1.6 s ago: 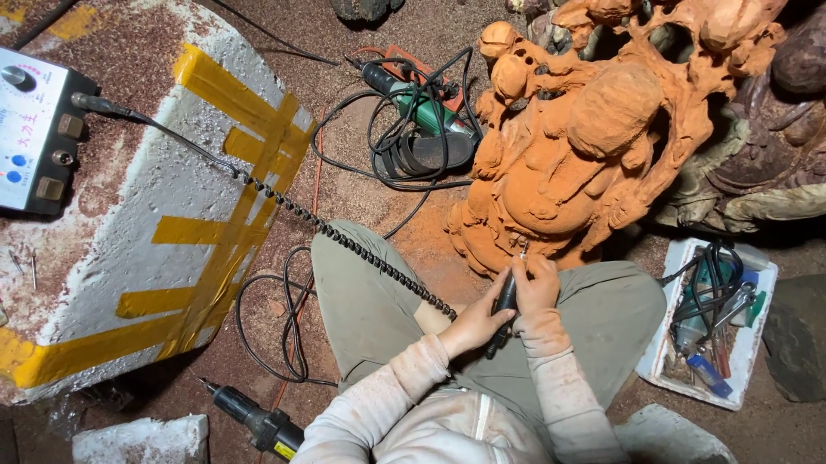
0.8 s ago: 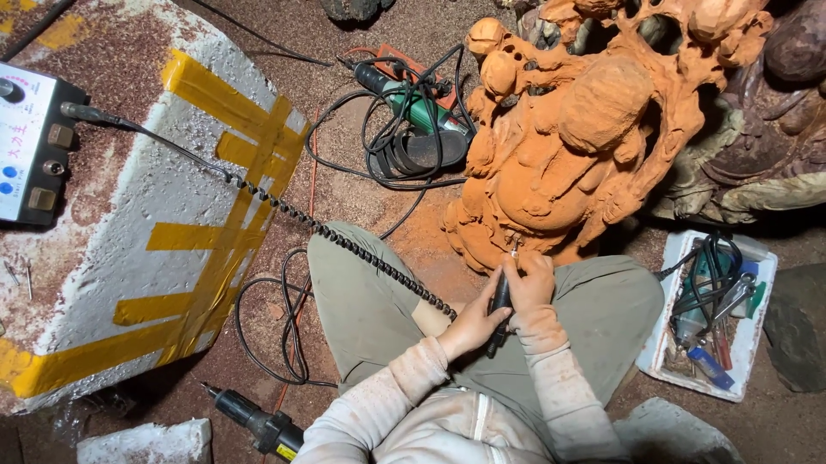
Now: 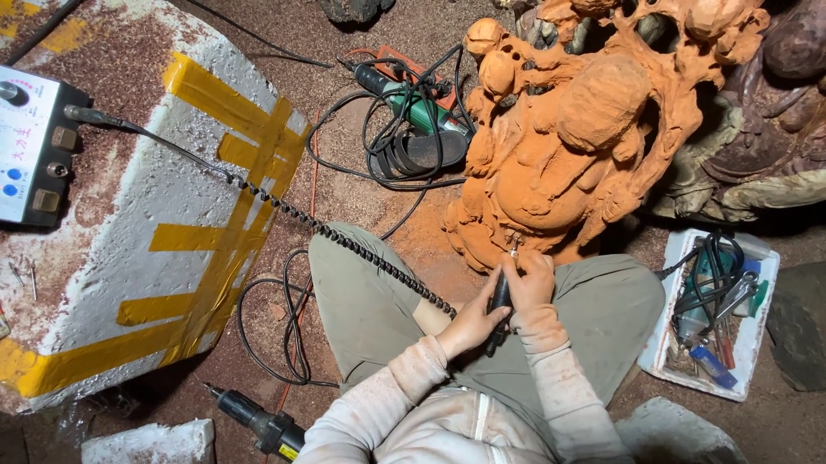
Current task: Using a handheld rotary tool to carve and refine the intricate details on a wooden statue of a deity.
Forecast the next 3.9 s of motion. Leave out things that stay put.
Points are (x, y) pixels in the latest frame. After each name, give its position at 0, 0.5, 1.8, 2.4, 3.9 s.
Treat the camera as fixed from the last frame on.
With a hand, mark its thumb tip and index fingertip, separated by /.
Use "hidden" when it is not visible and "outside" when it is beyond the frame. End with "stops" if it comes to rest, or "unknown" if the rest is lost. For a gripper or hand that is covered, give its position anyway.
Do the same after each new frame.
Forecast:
left hand: (506, 306)/(499, 265) (520, 307)/(511, 262) (523, 305)/(509, 264) (525, 308)/(510, 266) (517, 308)/(506, 265)

